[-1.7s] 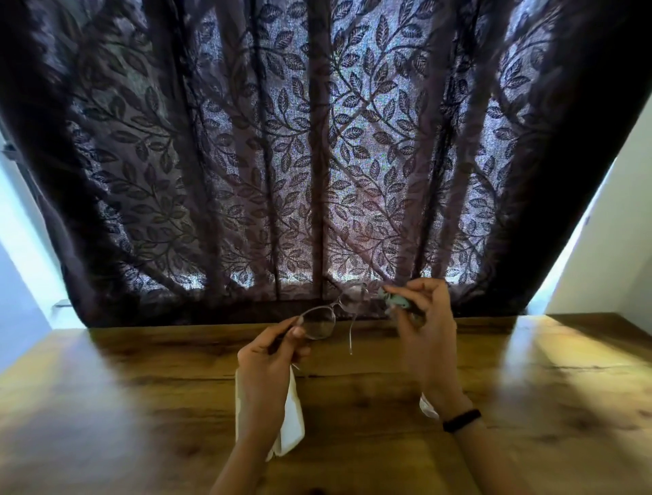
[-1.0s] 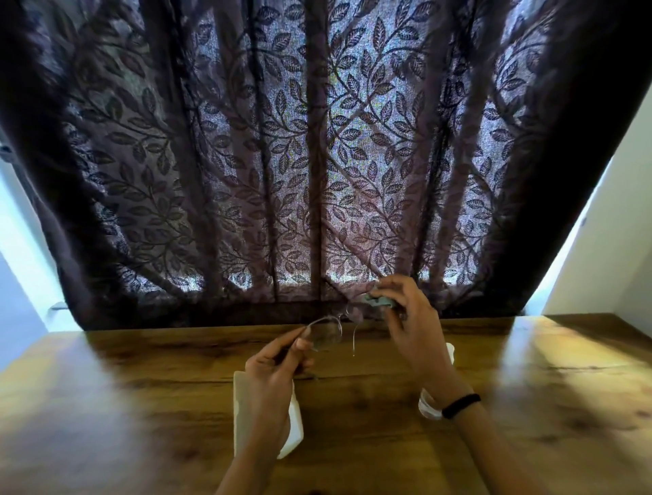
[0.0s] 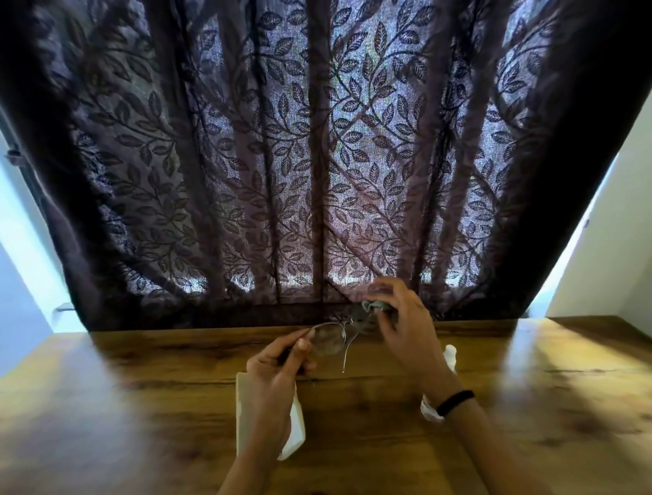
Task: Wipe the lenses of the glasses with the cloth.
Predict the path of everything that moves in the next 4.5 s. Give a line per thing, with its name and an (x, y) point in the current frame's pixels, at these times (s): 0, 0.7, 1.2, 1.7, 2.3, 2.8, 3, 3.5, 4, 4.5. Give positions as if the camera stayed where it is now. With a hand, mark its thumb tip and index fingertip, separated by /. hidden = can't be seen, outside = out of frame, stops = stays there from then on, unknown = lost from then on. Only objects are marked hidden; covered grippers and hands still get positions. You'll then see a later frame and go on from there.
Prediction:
green cleaning cloth: (376, 309) (366, 316) (372, 333) (384, 333) (346, 361) (340, 356) (354, 355) (359, 339) (352, 349) (330, 395)
right hand: (376, 307)/(372, 280) (371, 315)/(362, 294) (357, 323)/(344, 307) (390, 313)/(382, 302) (326, 350)/(321, 343) (322, 345)/(322, 341) (340, 335)/(345, 336) (342, 325)/(347, 327) (341, 333)/(343, 333) (326, 368)/(335, 367)

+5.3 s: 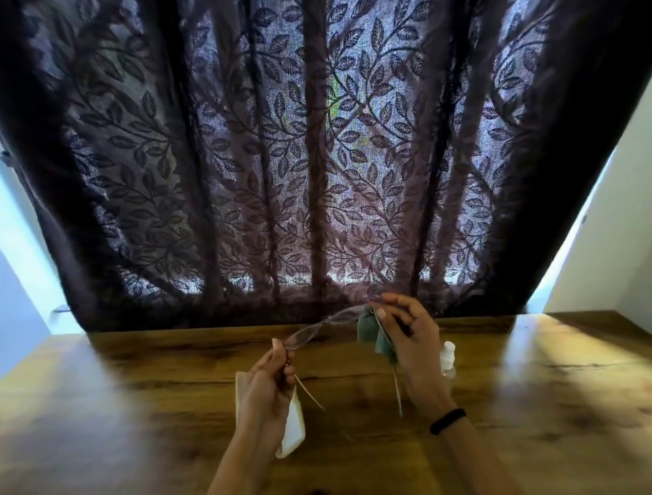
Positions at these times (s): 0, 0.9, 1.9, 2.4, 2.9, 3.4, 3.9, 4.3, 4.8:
thin-framed eyeglasses: (325, 322) (304, 310) (327, 326) (301, 313) (304, 310) (324, 320) (319, 318) (298, 314) (300, 314)
green cleaning cloth: (375, 332) (376, 375) (376, 338) (379, 379) (379, 363) (328, 382) (319, 390) (342, 398) (363, 403)
left hand: (282, 345)/(292, 350) (268, 340)/(278, 341) (286, 353)/(295, 355) (268, 346)/(276, 344) (278, 344)/(292, 346) (297, 350)/(312, 362) (295, 352)/(312, 359) (273, 349)/(288, 351) (277, 348)/(296, 348)
right hand: (377, 312)/(380, 298) (372, 352)/(376, 348) (368, 319)/(372, 315) (371, 353)/(377, 351) (365, 353)/(370, 351) (306, 365)/(298, 358) (306, 377)/(294, 367) (329, 387)/(324, 385) (344, 390)/(351, 370)

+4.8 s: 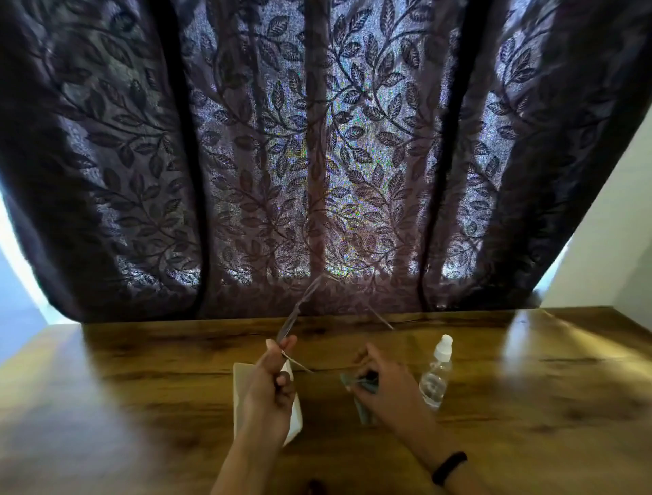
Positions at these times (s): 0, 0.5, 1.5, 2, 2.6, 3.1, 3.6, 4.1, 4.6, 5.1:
thin-framed eyeglasses: (298, 306) (332, 311) (284, 295) (287, 295) (343, 365) (348, 376) (341, 375) (337, 363) (343, 364) (329, 364)
green cleaning cloth: (361, 394) (328, 393) (382, 409) (383, 424) stops
left hand: (275, 339)/(294, 340) (301, 344)/(315, 345) (251, 332)/(263, 330) (256, 334)/(269, 329) (294, 361)/(309, 354) (306, 368)/(300, 333) (297, 367)/(291, 351) (298, 358)/(293, 345) (301, 364)/(300, 348) (289, 387)/(297, 373)
right hand: (342, 381)/(349, 362) (312, 367)/(333, 349) (358, 383)/(365, 373) (379, 357)/(378, 373) (398, 314)/(374, 336) (389, 339)/(383, 336) (368, 350)/(381, 356) (366, 354)/(364, 344) (386, 359)/(382, 357) (360, 334)/(358, 327)

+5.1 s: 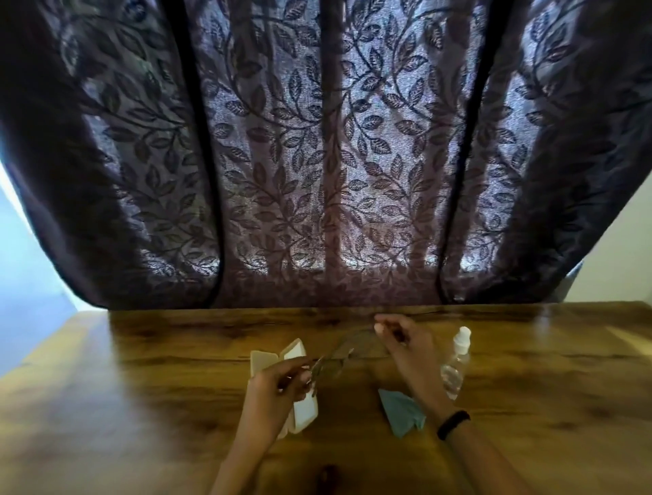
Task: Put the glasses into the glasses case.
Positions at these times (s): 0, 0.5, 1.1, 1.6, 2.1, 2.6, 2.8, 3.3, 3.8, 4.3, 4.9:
thin-framed eyeglasses: (344, 353) (288, 361) (301, 378) (306, 383) (306, 381) (301, 382) (300, 380) (299, 380) (299, 378) (295, 378) (283, 379)
translucent white glasses case: (285, 386) (285, 386) (285, 386) (288, 382) (287, 380) (284, 378) (286, 376) (285, 375) (283, 375) (279, 374) (273, 376)
left hand: (305, 375)/(313, 361) (279, 402)/(283, 388) (291, 412)/(292, 403) (294, 403)/(291, 380) (294, 402)/(291, 364) (316, 411)/(284, 377) (303, 411)/(283, 381) (288, 410)/(287, 383) (286, 408)/(288, 380) (285, 410)/(288, 385) (350, 396)/(350, 376)
right hand: (376, 324)/(374, 318) (286, 317)/(283, 311) (277, 341)/(279, 336) (302, 347)/(302, 341) (316, 351)/(305, 342) (309, 368)/(305, 345) (315, 351)/(309, 345) (316, 358)/(314, 346) (318, 350)/(313, 342) (325, 344)/(320, 334) (394, 377)/(389, 369)

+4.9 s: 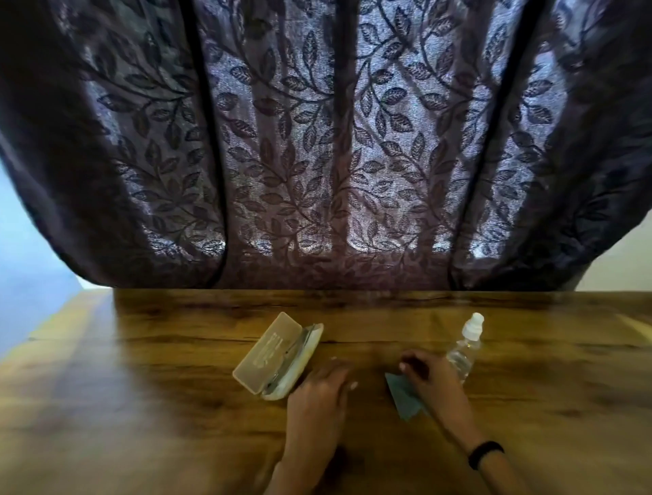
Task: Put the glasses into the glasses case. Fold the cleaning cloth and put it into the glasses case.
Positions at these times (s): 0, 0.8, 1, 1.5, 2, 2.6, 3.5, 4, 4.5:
green cleaning cloth: (404, 395) (415, 395) (413, 395) (418, 392) (417, 396) (397, 390) (393, 388) (391, 391) (391, 385)
left hand: (357, 379)/(358, 359) (401, 400)/(404, 386) (394, 385)/(396, 373) (397, 350)/(398, 356) (388, 354)/(395, 357) (369, 374)/(365, 357) (368, 412)/(367, 384) (360, 408)/(359, 393) (363, 393)/(365, 382)
right hand: (402, 361)/(396, 353) (423, 398)/(417, 382) (408, 405)/(412, 392) (410, 364)/(410, 365) (401, 369)/(402, 360) (409, 369)/(408, 366) (414, 401)/(406, 388) (415, 403)/(408, 394) (412, 378)/(405, 367)

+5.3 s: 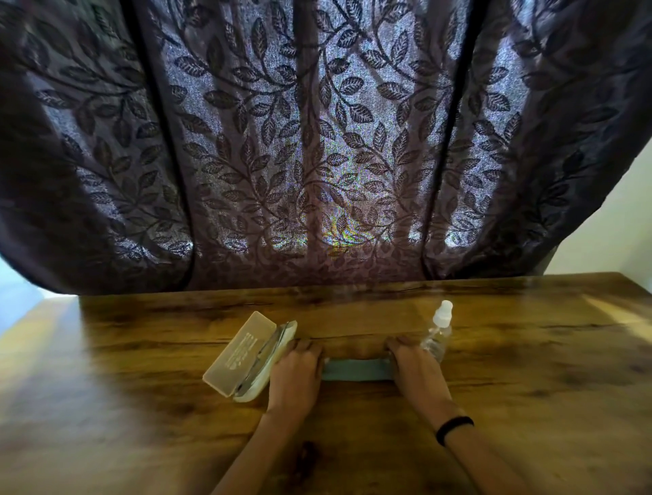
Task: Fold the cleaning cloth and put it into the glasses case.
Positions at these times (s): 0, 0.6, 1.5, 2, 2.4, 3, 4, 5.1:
thin-framed eyeglasses: (262, 360) (262, 360) (262, 360) (262, 360) (262, 360) (262, 360) (262, 360) (280, 372)
green cleaning cloth: (357, 369) (352, 370) (334, 370) (337, 370) (330, 356) (254, 339) (268, 356) (284, 353)
translucent white glasses case: (251, 356) (251, 356) (251, 356) (251, 356) (251, 356) (251, 356) (254, 357) (276, 362)
left hand: (327, 349)/(325, 344) (365, 399)/(363, 369) (319, 374)/(316, 346) (316, 370)/(325, 339) (337, 373)/(326, 317) (244, 335)/(246, 323) (235, 328)/(230, 331) (269, 336)/(267, 337)
right hand: (395, 356)/(384, 346) (387, 360)/(384, 357) (342, 343)/(342, 349) (344, 367)/(351, 371) (333, 343)/(334, 339) (259, 318)/(261, 316) (270, 334)/(276, 334) (301, 358)/(300, 340)

